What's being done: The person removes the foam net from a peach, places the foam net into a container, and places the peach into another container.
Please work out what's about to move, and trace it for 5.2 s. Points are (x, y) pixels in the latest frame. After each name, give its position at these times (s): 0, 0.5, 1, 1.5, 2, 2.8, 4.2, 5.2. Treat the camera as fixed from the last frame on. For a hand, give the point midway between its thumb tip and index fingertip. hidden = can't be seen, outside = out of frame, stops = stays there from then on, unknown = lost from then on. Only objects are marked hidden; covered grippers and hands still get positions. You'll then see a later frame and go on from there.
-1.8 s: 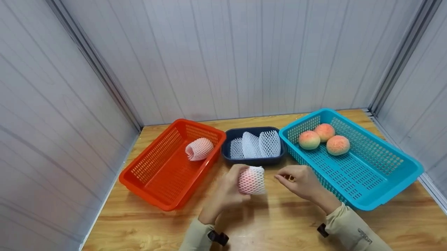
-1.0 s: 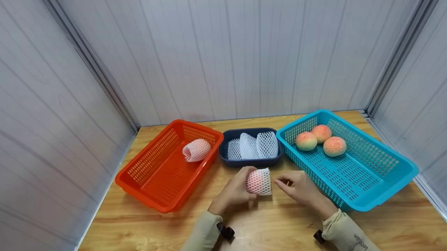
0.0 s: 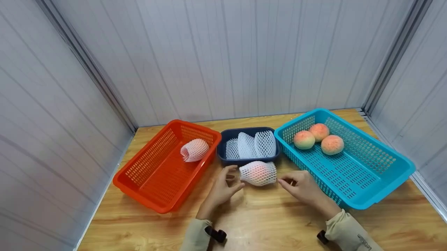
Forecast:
peach: (258, 174) (258, 174) (258, 174) (258, 174) (250, 174) (249, 183) (258, 186) (279, 185)
white foam net: (258, 174) (258, 174) (258, 174) (260, 174) (252, 173) (250, 182) (256, 183) (251, 183)
left hand: (238, 174) (240, 174) (254, 169) (256, 172) (247, 171) (247, 179) (243, 179) (236, 176)
right hand: (276, 180) (278, 178) (276, 178) (276, 179) (274, 177) (261, 185) (263, 183) (273, 182)

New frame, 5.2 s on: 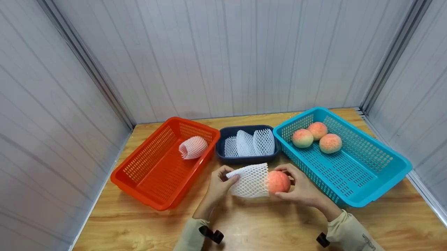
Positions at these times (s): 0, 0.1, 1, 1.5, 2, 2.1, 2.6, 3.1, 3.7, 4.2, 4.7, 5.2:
peach: (277, 183) (279, 183) (276, 186) (277, 187) (278, 187) (277, 188) (279, 187) (279, 188) (279, 188) (277, 188) (281, 188) (302, 176)
white foam net: (249, 181) (248, 180) (238, 145) (235, 140) (234, 140) (234, 141) (233, 144) stops
left hand: (235, 174) (234, 174) (225, 148) (230, 144) (236, 148) (237, 149) (239, 152) (241, 155) (245, 156) (243, 155) (255, 156) (283, 160)
right hand: (271, 180) (274, 180) (272, 184) (274, 184) (274, 185) (274, 185) (275, 185) (275, 185) (276, 186) (274, 186) (275, 186) (295, 174)

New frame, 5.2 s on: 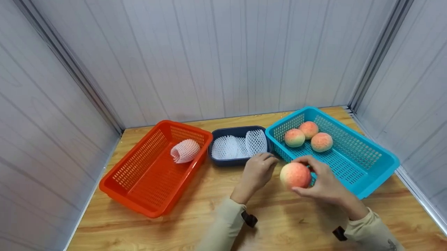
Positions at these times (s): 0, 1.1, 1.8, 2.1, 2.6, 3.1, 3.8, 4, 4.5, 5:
peach: (295, 176) (312, 125) (307, 142) (305, 144) (306, 147) (305, 151) stops
left hand: (276, 160) (303, 168) (302, 169) stops
right hand: (289, 174) (308, 121) (302, 140) (301, 143) (300, 146) (300, 149) (299, 149) (298, 150) (306, 140) (315, 136)

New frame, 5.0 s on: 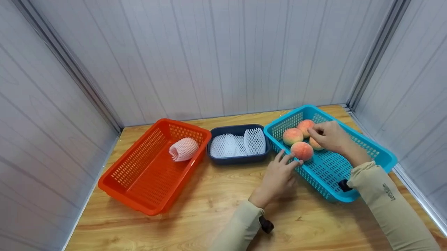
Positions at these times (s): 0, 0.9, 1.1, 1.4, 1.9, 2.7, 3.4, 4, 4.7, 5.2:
left hand: (297, 166) (280, 169) (271, 170) (258, 171) (242, 169) (199, 146) (186, 140) (182, 139) (186, 144) (184, 149)
right hand: (312, 134) (297, 155) (291, 158) (282, 163) (268, 171) (221, 161) (185, 166) stops

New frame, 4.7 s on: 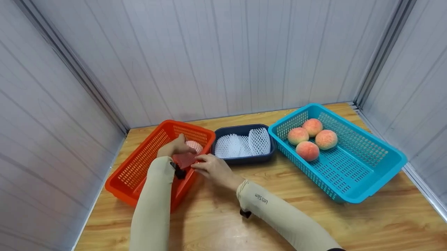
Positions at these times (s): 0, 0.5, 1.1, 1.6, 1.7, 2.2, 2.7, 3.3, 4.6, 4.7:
peach: (191, 149) (189, 152) (183, 145) (190, 141) (194, 142) (222, 160) (238, 173) (244, 177) (255, 175) (256, 173)
white foam net: (191, 151) (188, 154) (183, 148) (190, 143) (194, 144) (224, 160) (239, 172) (245, 176) (254, 174) (255, 173)
left hand: (190, 145) (189, 150) (184, 143) (190, 141) (194, 141) (222, 158) (237, 172) (243, 177) (253, 173) (252, 172)
right hand: (191, 166) (191, 167) (194, 169) (226, 180) (232, 181) (256, 179) (262, 178) (264, 181) stops

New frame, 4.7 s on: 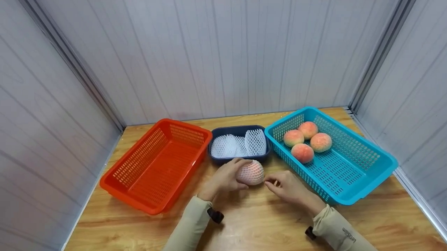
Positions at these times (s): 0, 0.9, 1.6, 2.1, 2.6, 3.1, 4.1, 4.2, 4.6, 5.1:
peach: (251, 173) (252, 171) (254, 170) (252, 173) (252, 174) (248, 174) (246, 183) (247, 183) (251, 184) (260, 181)
white foam net: (251, 173) (249, 170) (253, 170) (252, 172) (252, 174) (249, 175) (246, 183) stops
left hand: (248, 173) (232, 171) (250, 163) (249, 172) (252, 173) (246, 172) (247, 180) (246, 180) (238, 177) (235, 174)
right hand: (262, 182) (265, 182) (267, 180) (266, 182) (265, 180) (266, 177) (248, 186) (247, 186) (252, 186) (257, 182)

